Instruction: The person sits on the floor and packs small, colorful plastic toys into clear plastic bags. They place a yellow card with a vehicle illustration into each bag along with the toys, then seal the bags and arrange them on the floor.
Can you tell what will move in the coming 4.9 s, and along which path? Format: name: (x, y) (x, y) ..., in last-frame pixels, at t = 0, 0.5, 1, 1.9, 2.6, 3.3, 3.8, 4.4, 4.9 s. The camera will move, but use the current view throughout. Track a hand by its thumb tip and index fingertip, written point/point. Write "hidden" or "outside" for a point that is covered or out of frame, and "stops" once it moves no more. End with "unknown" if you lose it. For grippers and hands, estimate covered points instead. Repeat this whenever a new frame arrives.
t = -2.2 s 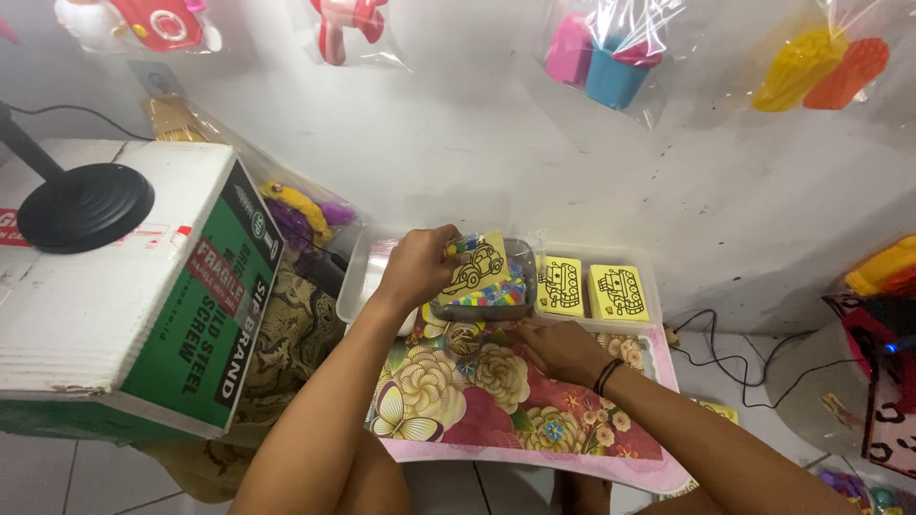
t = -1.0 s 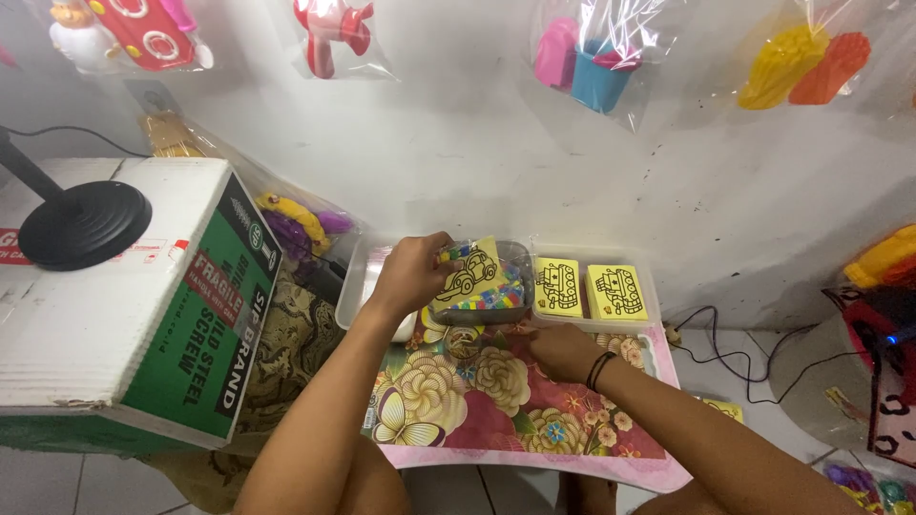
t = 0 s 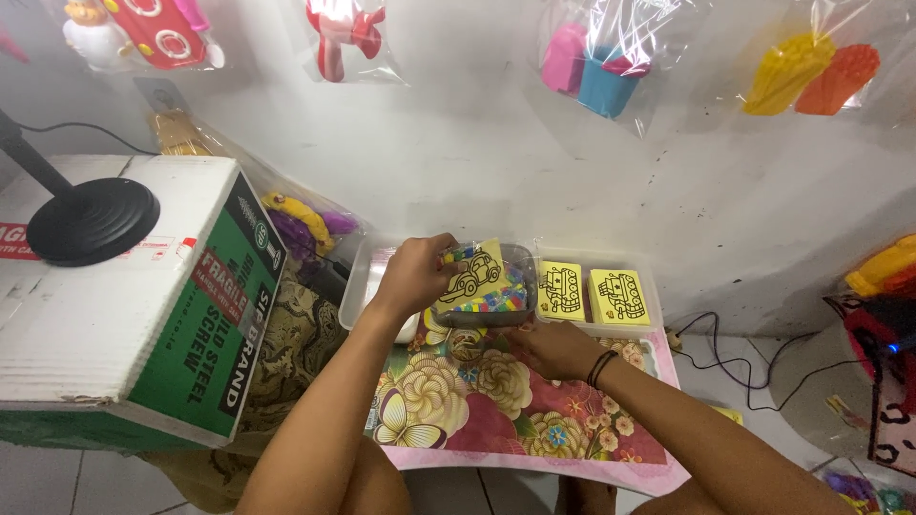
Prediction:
clear plastic bag with yellow car card and colorful pieces: (474, 273) (475, 272) (476, 275) (472, 276) (472, 275) (470, 275) (469, 276) (470, 287) (475, 294)
left hand: (458, 270)/(457, 253) (460, 270)/(457, 253) (459, 270)/(456, 255) (459, 270)/(455, 256) (458, 270)/(454, 256) (455, 272)/(454, 254) (454, 270)/(452, 255) (458, 279)/(454, 263) (460, 288)/(457, 272)
right hand: (523, 354)/(504, 337) (525, 352)/(524, 348) (525, 353)/(520, 344) (527, 349)/(512, 342) (543, 362)/(537, 352) (530, 362)/(524, 356) (533, 355)/(523, 352) (574, 288)/(566, 285) (582, 289)/(583, 294)

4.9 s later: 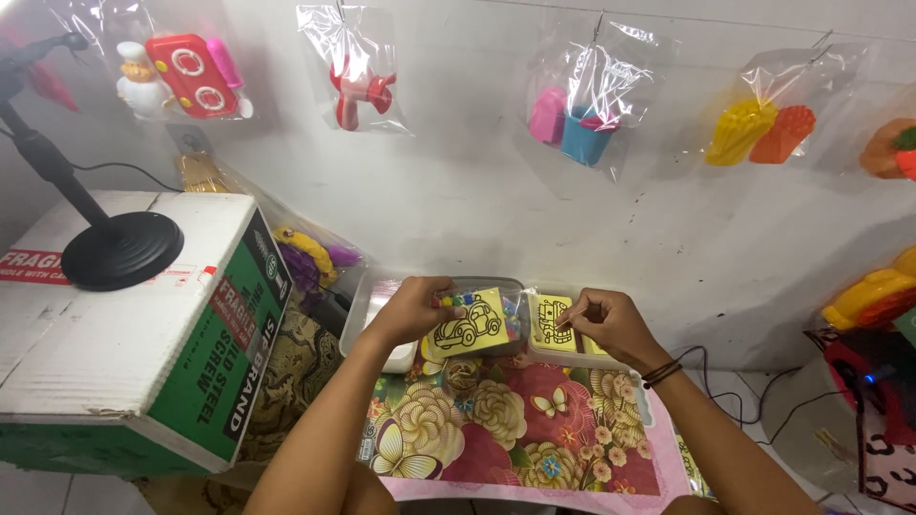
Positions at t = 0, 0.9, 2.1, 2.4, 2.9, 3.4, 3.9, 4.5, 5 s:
clear plastic bag with yellow car card and colorful pieces: (472, 322) (474, 336) (480, 355) (486, 360) (481, 352) (481, 346) (483, 347) (484, 343) (488, 309)
left hand: (458, 316)/(456, 301) (463, 328)/(460, 318) (481, 354)/(484, 337) (486, 363)/(494, 340) (484, 356)/(485, 337) (485, 349)/(488, 329) (486, 350)/(488, 330) (487, 344)/(485, 325) (486, 299)/(480, 293)
right hand: (573, 319)/(574, 323) (538, 324)/(537, 321) (512, 354)/(513, 346) (512, 355)/(509, 326) (525, 332)/(521, 320) (525, 333)/(521, 326) (517, 337)/(513, 332) (521, 326)/(517, 340) (588, 265)/(550, 252)

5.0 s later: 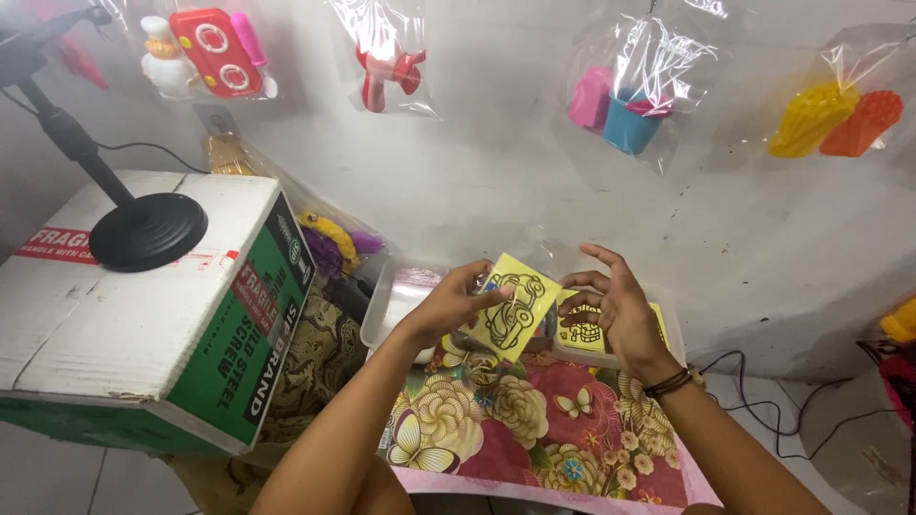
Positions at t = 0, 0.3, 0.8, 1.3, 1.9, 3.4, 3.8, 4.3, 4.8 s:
left hand: (511, 294)/(505, 287) (509, 303)/(503, 271) (519, 311)/(511, 268) (523, 309)/(507, 271) (529, 309)/(509, 273) (488, 255)/(493, 256) (482, 257)/(482, 248) (481, 255)/(476, 234) (506, 327)/(500, 307)
right hand: (622, 264)/(581, 247) (544, 311)/(540, 291) (539, 312)/(546, 322) (537, 314)/(538, 320) (537, 317)/(534, 318) (545, 334)/(544, 337) (541, 336)/(544, 340) (541, 334)/(546, 339) (547, 326)/(550, 329)

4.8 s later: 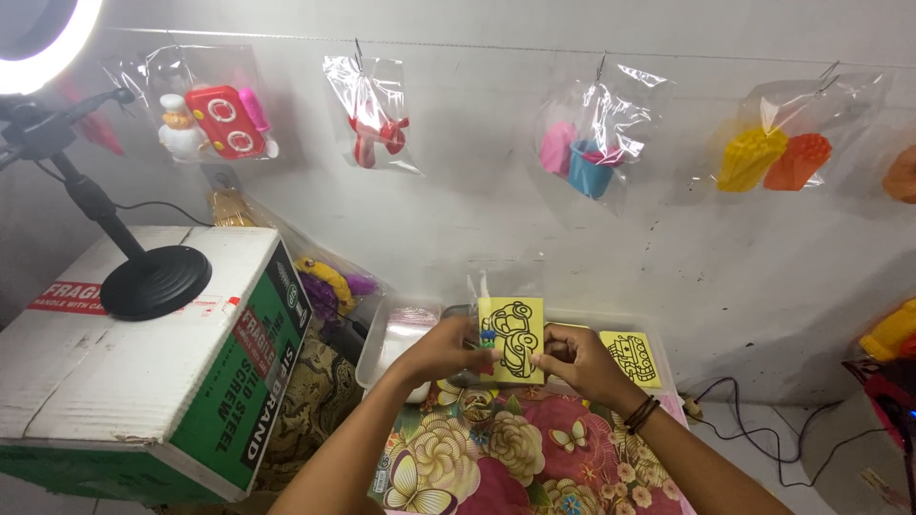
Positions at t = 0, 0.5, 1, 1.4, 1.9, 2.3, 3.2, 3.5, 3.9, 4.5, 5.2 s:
left hand: (498, 358)/(493, 339) (504, 360)/(494, 358) (500, 362)/(498, 355) (498, 364)/(498, 355) (500, 375)/(500, 361) (505, 372)/(504, 340) (485, 325)/(482, 289) (487, 322)/(481, 283) (486, 316)/(480, 280) (484, 319)/(477, 279) (483, 317)/(485, 298)
right hand: (537, 355)/(540, 358) (548, 343)/(548, 294) (546, 344)/(542, 304) (549, 343)/(555, 287) (545, 354)/(549, 289) (551, 342)/(557, 282) (552, 347)/(556, 285) (550, 347)/(553, 285) (547, 349)/(550, 287) (548, 348)/(547, 289) (554, 339)/(548, 296)

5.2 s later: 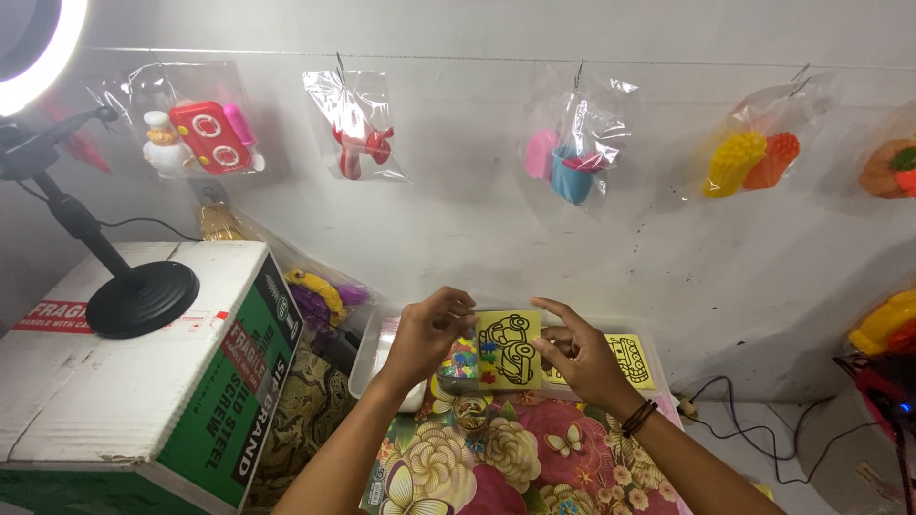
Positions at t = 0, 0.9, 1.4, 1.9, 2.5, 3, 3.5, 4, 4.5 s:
clear plastic bag with yellow car card and colorful pieces: (508, 349) (507, 353) (509, 356) (504, 356) (507, 356) (508, 360) (513, 375) (519, 385) (533, 381)
left hand: (472, 323)/(474, 303) (463, 328)/(476, 322) (475, 341)/(472, 333) (472, 332)/(470, 328) (469, 326)/(467, 332) (466, 331)/(463, 337) (466, 346)/(462, 356) stops
right hand: (543, 342)/(537, 300) (541, 343)/(540, 345) (540, 342)/(537, 345) (533, 347)/(533, 349) (536, 345)/(534, 352) (538, 348)/(535, 354) (545, 362)/(541, 367) (553, 373)/(549, 378) (565, 368)/(563, 372)

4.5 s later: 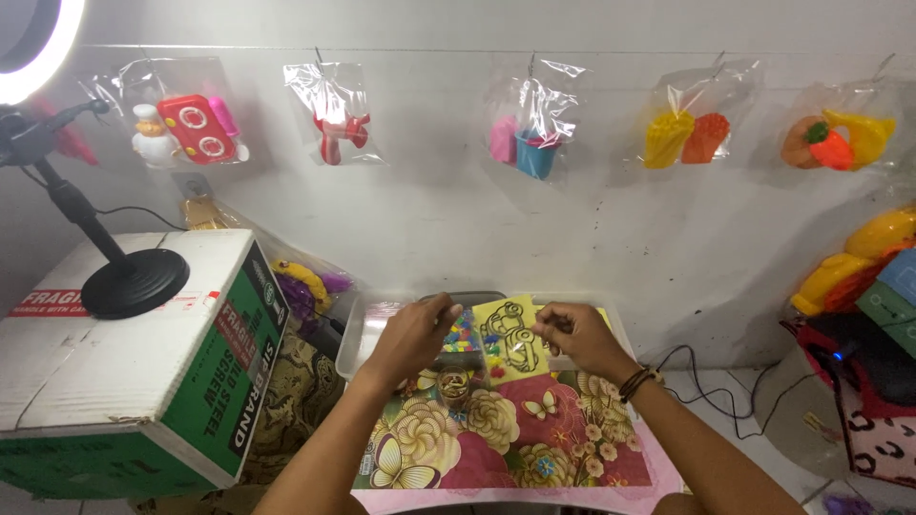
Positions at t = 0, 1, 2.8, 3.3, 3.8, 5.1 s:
clear plastic bag with yellow car card and colorful pieces: (510, 339) outside (724, 451) (725, 449) (729, 449) hidden
left hand: (452, 311)/(450, 320) (427, 348)/(423, 355) unknown
right hand: (538, 326)/(537, 329) outside (737, 452)/(749, 448) (710, 460)/(717, 457) (728, 468)/(730, 459) (579, 352)/(575, 333)

